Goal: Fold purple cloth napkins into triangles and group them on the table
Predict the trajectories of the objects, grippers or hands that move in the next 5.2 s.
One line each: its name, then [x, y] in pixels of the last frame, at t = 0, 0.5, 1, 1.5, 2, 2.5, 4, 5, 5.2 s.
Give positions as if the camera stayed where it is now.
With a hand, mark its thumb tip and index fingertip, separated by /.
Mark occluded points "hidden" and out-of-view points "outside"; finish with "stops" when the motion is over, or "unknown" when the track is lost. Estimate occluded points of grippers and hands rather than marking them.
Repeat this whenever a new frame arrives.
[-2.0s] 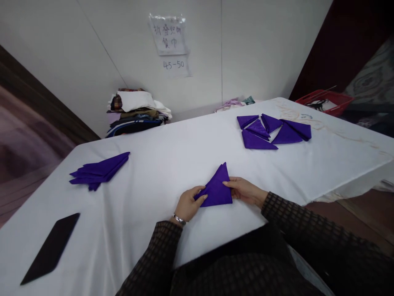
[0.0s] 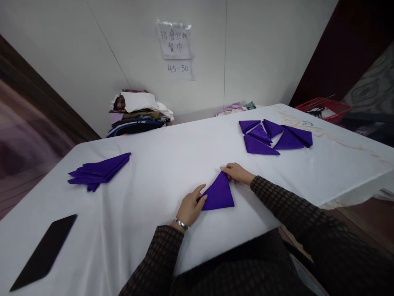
left hand: [205, 196]/[206, 185] [205, 196]/[206, 186] [204, 197]/[204, 186] [196, 210]/[191, 198] [196, 212]/[195, 209] [201, 215]/[198, 212] [197, 214]/[200, 217] [198, 208]/[200, 214] [197, 207]/[200, 214]
right hand: [220, 169]/[226, 175] [222, 170]/[224, 173] [221, 171]/[224, 171] [222, 171]/[224, 169] [222, 172]/[223, 167] [224, 174]/[223, 163] [225, 175]/[224, 166] [223, 175]/[221, 166] [223, 175]/[220, 167]

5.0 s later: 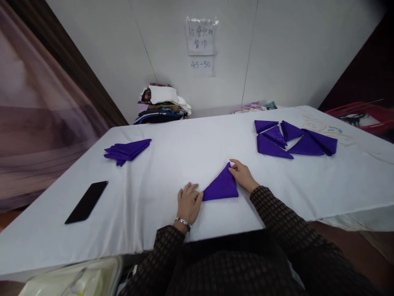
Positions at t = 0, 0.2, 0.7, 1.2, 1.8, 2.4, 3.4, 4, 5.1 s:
purple cloth napkin: [223, 187] [223, 186] [222, 186] [222, 186] [222, 187] [223, 185] [213, 172] stops
left hand: [202, 193]/[203, 199] [201, 193]/[203, 199] [201, 193]/[202, 199] [200, 193]/[201, 199] [201, 195]/[208, 190] [203, 198]/[210, 190] [196, 180]/[196, 180] [197, 188]/[197, 181] [198, 188]/[204, 178]
right hand: [230, 169]/[228, 161] [230, 169]/[228, 161] [229, 169]/[226, 166] [229, 170]/[227, 169] [234, 169]/[227, 166] [235, 170]/[227, 166] [232, 174]/[235, 177] stops

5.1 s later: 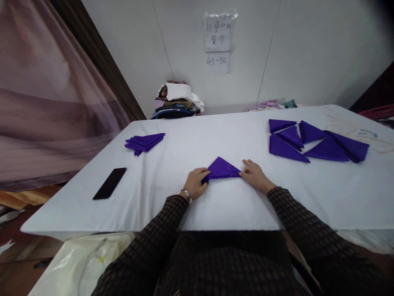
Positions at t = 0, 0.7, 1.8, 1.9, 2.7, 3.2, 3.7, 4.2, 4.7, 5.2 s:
left hand: [204, 182]/[210, 173] [200, 183]/[200, 174] [200, 176]/[202, 174] [200, 178]/[202, 173] [198, 175]/[198, 177] [206, 175]/[210, 170] [204, 172]/[208, 171] [216, 175]/[217, 168] [218, 174]/[219, 170] [218, 172]/[219, 170]
right hand: [240, 173]/[243, 177] [240, 173]/[244, 177] [240, 173]/[244, 177] [240, 173]/[244, 177] [240, 173]/[244, 177] [240, 173]/[244, 177] [240, 173]/[244, 177] [240, 174]/[244, 177] [240, 173]/[244, 176] [239, 174]/[236, 169]

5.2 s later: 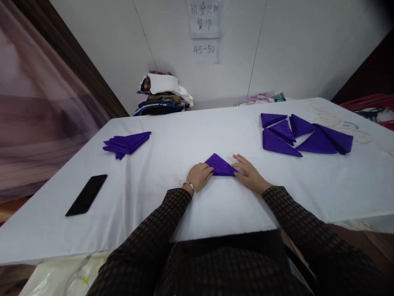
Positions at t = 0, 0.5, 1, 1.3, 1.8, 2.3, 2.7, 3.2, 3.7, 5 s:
left hand: [212, 172]/[213, 170] [213, 173]/[213, 171] [212, 173]/[213, 173] [209, 174]/[213, 174] [216, 168]/[209, 173] [217, 168]/[220, 160] [214, 170]/[220, 162] unknown
right hand: [235, 173]/[231, 168] [230, 176]/[227, 172] [231, 175]/[228, 175] [232, 175]/[229, 176] [232, 176]/[229, 176] [232, 181]/[226, 174] [206, 181]/[210, 161] [226, 187]/[227, 170] [214, 180]/[219, 160] [202, 174]/[208, 159]

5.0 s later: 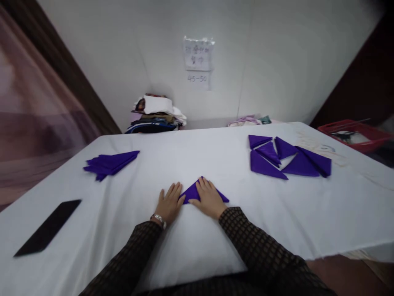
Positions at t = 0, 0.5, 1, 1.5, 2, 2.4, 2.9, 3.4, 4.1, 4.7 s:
purple cloth napkin: [201, 193] [203, 193] [205, 192] [204, 193] [202, 194] [204, 191] [205, 190] [208, 188] [211, 212] [210, 213]
left hand: [181, 198]/[183, 186] [176, 208]/[176, 197] [178, 202]/[181, 199] [177, 202]/[183, 195] [203, 208]/[199, 188] [202, 205]/[199, 187] [202, 186]/[199, 179] [205, 188]/[203, 185] [207, 233]/[213, 218] [207, 218]/[210, 208]
right hand: [189, 200]/[196, 182] [190, 203]/[197, 183] [194, 204]/[198, 184] [193, 204]/[198, 184] [195, 205]/[198, 183] [211, 209]/[212, 187] [214, 209]/[214, 188] [219, 198]/[217, 180] [236, 204]/[226, 196] [213, 221]/[212, 201]

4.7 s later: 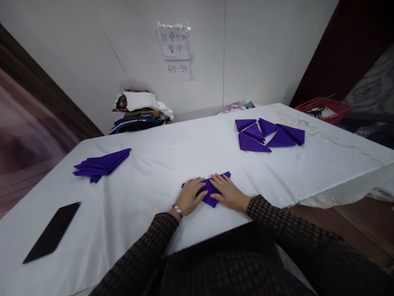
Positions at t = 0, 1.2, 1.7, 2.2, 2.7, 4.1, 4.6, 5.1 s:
purple cloth napkin: [209, 188] [212, 191] [211, 192] [220, 190] stops
left hand: [207, 192]/[208, 185] [201, 186]/[204, 180] [188, 188]/[189, 184] [197, 198]/[194, 197] [198, 198]/[198, 203] stops
right hand: [212, 194]/[209, 179] [231, 180]/[230, 180] [231, 179]/[230, 180] [230, 169]/[230, 172] stops

